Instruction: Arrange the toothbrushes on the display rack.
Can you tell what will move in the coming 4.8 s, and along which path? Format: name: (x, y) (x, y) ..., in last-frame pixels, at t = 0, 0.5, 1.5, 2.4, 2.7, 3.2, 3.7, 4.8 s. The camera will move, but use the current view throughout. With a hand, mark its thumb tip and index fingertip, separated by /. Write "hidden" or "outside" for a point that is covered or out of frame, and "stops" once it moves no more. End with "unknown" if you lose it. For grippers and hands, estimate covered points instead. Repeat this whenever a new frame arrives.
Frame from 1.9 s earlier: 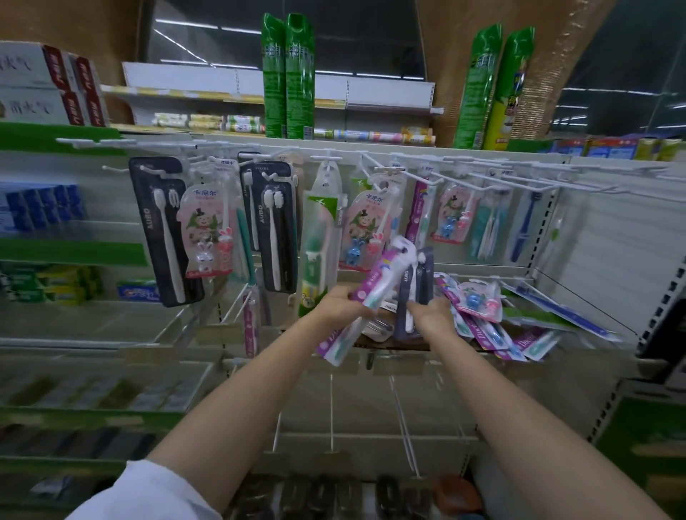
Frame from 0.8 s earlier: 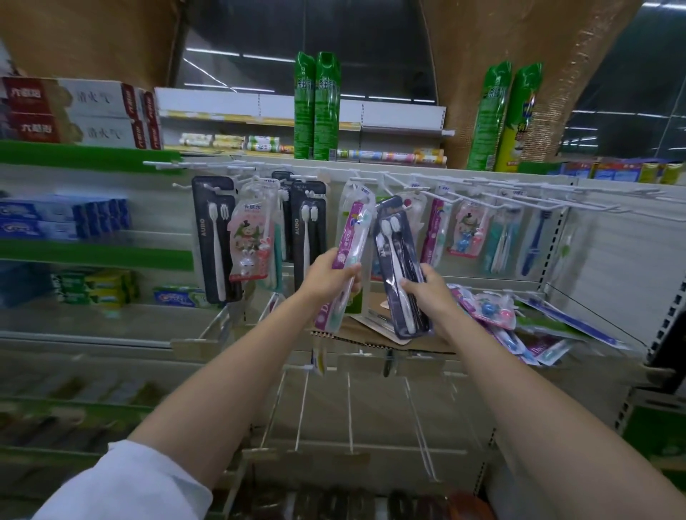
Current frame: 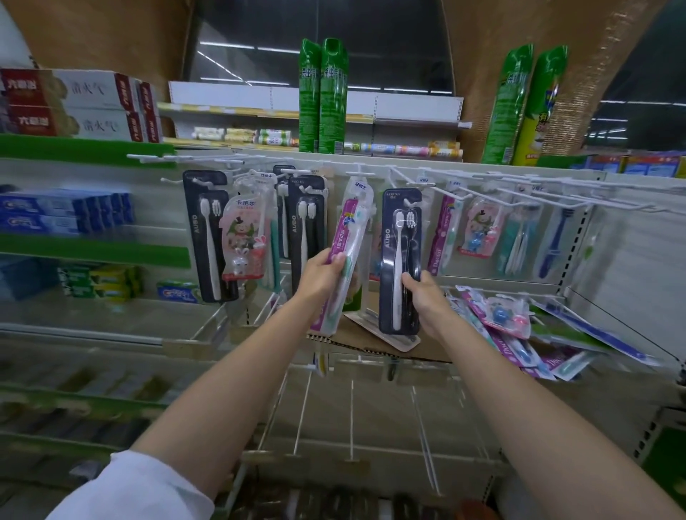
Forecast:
black twin toothbrush pack: (400, 262) (400, 257) (403, 243) stops
beige twin toothbrush pack: (384, 332) (384, 332) (383, 337) (400, 361) (402, 350) (419, 288) (400, 268) (386, 260)
clear oval twin toothbrush pack: (466, 319) (466, 319) (466, 319) (471, 317) (476, 317) (474, 323) (477, 298) (469, 261)
left hand: (342, 254)/(349, 254) (342, 261)/(351, 263) (368, 333)/(359, 329) (414, 351)/(418, 343) (423, 344)/(423, 331) (428, 299)/(431, 290) (405, 280)/(416, 272) (391, 275)/(398, 268)
right hand: (402, 272)/(402, 273) (398, 274)/(397, 279) (398, 365)/(394, 329) (450, 334)/(463, 319) (449, 321)/(461, 312) (457, 325)/(470, 300) (464, 304)/(467, 300) (459, 297)/(465, 286)

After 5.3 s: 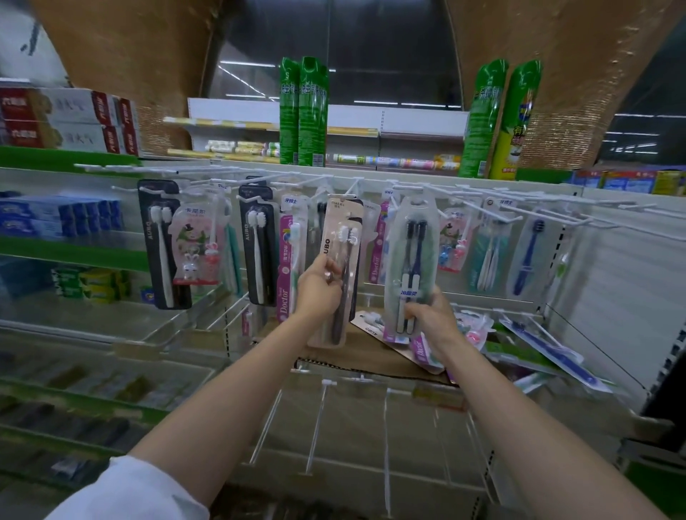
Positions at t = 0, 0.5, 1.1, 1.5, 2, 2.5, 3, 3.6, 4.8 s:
clear oval twin toothbrush pack: (412, 266) (391, 272) (391, 254) stops
pink children's toothbrush pack: (473, 327) (473, 327) (466, 330) (462, 332) (461, 329) (473, 318) (474, 301) (492, 259) (492, 259)
purple pack with blue toothbrush: hidden hidden (398, 324) (419, 334) (414, 319) (411, 301) (437, 265) (455, 254) (465, 246)
left hand: (332, 282)/(339, 273) (343, 280)/(346, 266) (395, 295)/(401, 291) (423, 321)/(415, 320) (409, 327)/(399, 319) (408, 329)/(403, 328) (419, 318)/(406, 295) (440, 305)/(428, 283) (442, 345)/(395, 316)
right hand: (401, 307)/(404, 284) (387, 303)/(391, 297) (452, 320)/(452, 312) (468, 329)/(484, 324) (465, 328)/(504, 315) (468, 322)/(474, 319) (467, 315)/(477, 304) (485, 277)/(495, 264) (447, 332)/(459, 330)

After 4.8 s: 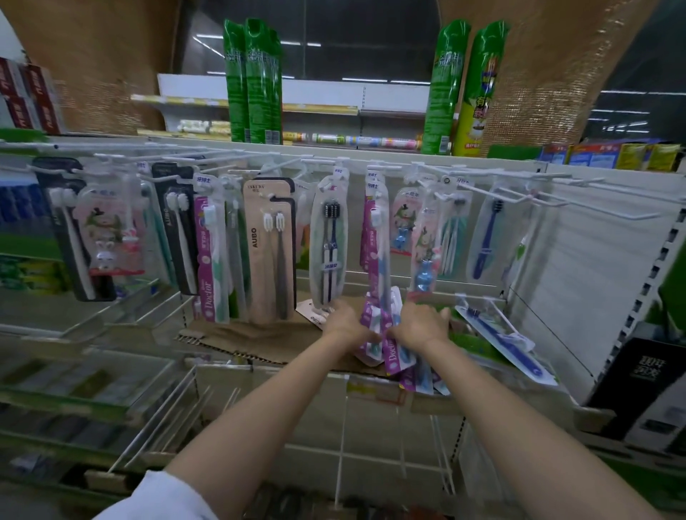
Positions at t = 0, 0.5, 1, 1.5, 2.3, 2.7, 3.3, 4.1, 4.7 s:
purple pack with teal toothbrush: (371, 330) (378, 330) (361, 309) (359, 301) (346, 291) (349, 324) (331, 351) (333, 270) (316, 256)
purple pack with blue toothbrush: (397, 338) (408, 338) (386, 331) (397, 277) (372, 247) (358, 249) stops
purple pack with light blue toothbrush: (420, 375) (420, 375) hidden hidden hidden (370, 353) (369, 387) (380, 273) (367, 251)
left hand: (381, 335)/(337, 305) (372, 351)/(390, 331) (372, 334)/(368, 322) (356, 330)/(367, 281) (350, 307)/(362, 280) (344, 342)/(357, 310) (336, 380)/(334, 336) (330, 304)/(328, 277) (307, 293)/(305, 282)
right hand: (389, 321)/(404, 318) (391, 327)/(391, 324) (367, 310)/(362, 294) (394, 286)/(390, 286) (375, 274)/(376, 290) (367, 348)/(363, 347) (357, 381)/(368, 371) (392, 313)/(388, 256) (375, 335)/(370, 338)

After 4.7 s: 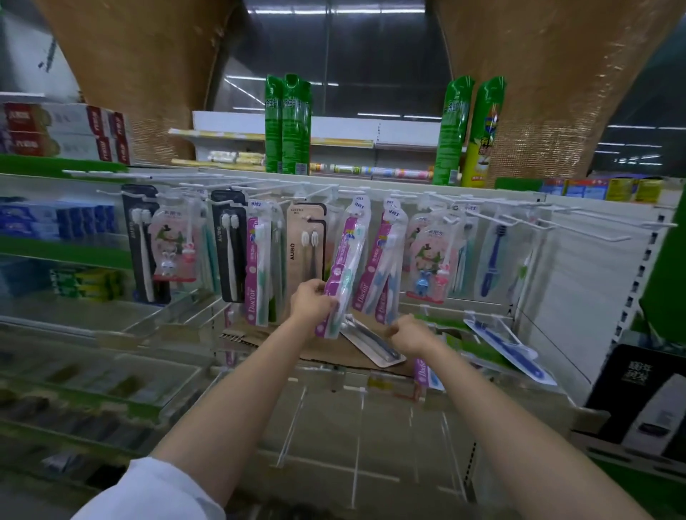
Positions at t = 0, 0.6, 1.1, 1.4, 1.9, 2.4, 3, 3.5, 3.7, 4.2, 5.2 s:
beige twin toothbrush pack: (371, 341) (354, 340) (326, 361) (312, 386) (346, 363) (443, 318) (479, 297) (466, 289) (473, 281) (467, 278) (465, 279)
clear pack with dark blue toothbrush: (509, 350) (509, 350) (509, 350) (509, 350) (509, 350) (509, 350) (512, 339) (519, 287) (521, 280) (523, 264) (482, 256)
left hand: (337, 298)/(334, 289) (323, 314)/(313, 308) (344, 360)/(343, 364) (317, 399)/(324, 371) (336, 382)/(341, 379) (413, 339)/(411, 335) (436, 319)/(437, 314) (424, 308)/(429, 305) (427, 298)/(430, 295) (421, 289)/(420, 290) (421, 312)/(410, 314)
right hand: (393, 338)/(389, 342) (363, 371)/(355, 353) (351, 400)/(349, 386) (360, 407)/(354, 376) (403, 376)/(398, 355) (489, 346)/(481, 337) (504, 340)/(511, 324) (510, 308)/(522, 300) (508, 298)/(519, 292) (504, 307)/(511, 281) (483, 326)/(491, 322)

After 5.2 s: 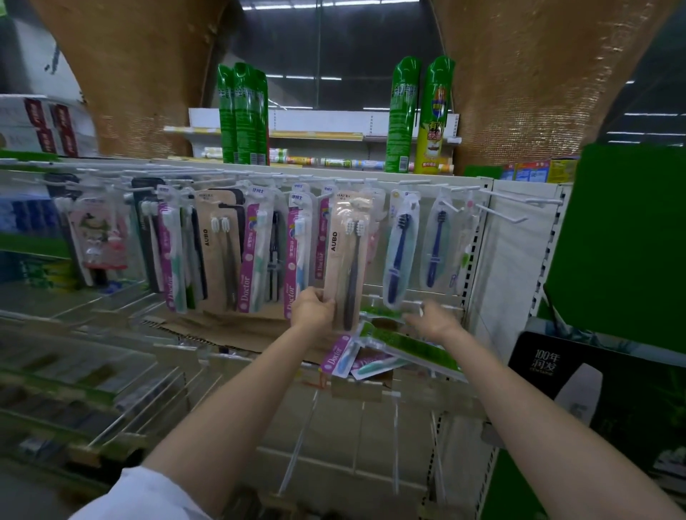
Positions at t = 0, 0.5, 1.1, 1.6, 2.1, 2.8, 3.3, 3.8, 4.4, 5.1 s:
beige twin toothbrush pack: (347, 262) (353, 261) (344, 233) stops
green toothbrush pack: (412, 347) (396, 337) (400, 326) (372, 306) (357, 305) (361, 279) (330, 268) (281, 298) (293, 271) (297, 267)
green toothbrush pack: (386, 314) (386, 314) (386, 314) (386, 314) (394, 317) (411, 311) (433, 305) (403, 302) (386, 278) (359, 262)
left hand: (331, 298)/(325, 301) (347, 316)/(332, 327) (409, 351)/(393, 313) (373, 318)/(356, 321) (364, 307)/(348, 314) (359, 283)/(353, 269) (347, 259)/(335, 254) (341, 241)/(337, 251) (358, 218)/(353, 231) (359, 227)/(347, 234)
right hand: (399, 313)/(415, 310) (406, 359)/(408, 331) (405, 334)/(397, 316) (434, 327)/(430, 303) (401, 334)/(401, 307) (428, 314)/(422, 307) (442, 327)/(456, 312) (408, 334)/(419, 311) (399, 304)/(418, 288) (395, 280)/(409, 279)

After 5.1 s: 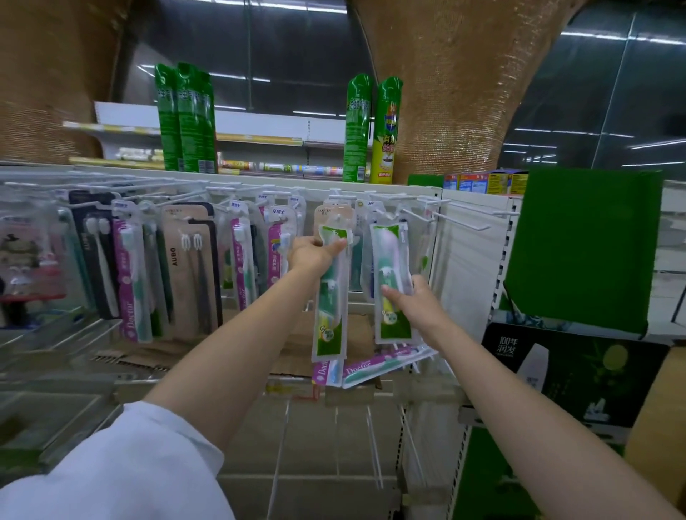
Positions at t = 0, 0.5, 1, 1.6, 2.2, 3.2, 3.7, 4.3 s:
green toothbrush pack: (332, 287) (339, 273) (339, 273) (339, 273) (339, 273) (339, 273) hidden hidden
green toothbrush pack: (391, 279) (378, 268) stops
purple pack with blue toothbrush: (327, 372) (327, 372) (332, 375) (333, 373) (346, 349) (359, 275) (338, 278) (330, 283)
purple pack with teal toothbrush: (384, 363) (384, 363) (371, 367) (411, 341) (410, 343) (413, 287) (395, 282) (380, 279)
left hand: (345, 239)/(331, 246) (331, 313)/(323, 312) (340, 358)/(334, 343) (327, 377)/(327, 345) (323, 384)/(324, 356) (371, 312)/(359, 289) (352, 312)/(341, 291) (343, 320)/(331, 293)
right hand: (382, 288)/(392, 286) (398, 344)/(398, 349) (386, 343)/(408, 344) (421, 323)/(423, 318) (421, 329)/(432, 323) (417, 268)/(426, 261) (391, 266)/(393, 255) (380, 265)/(387, 252)

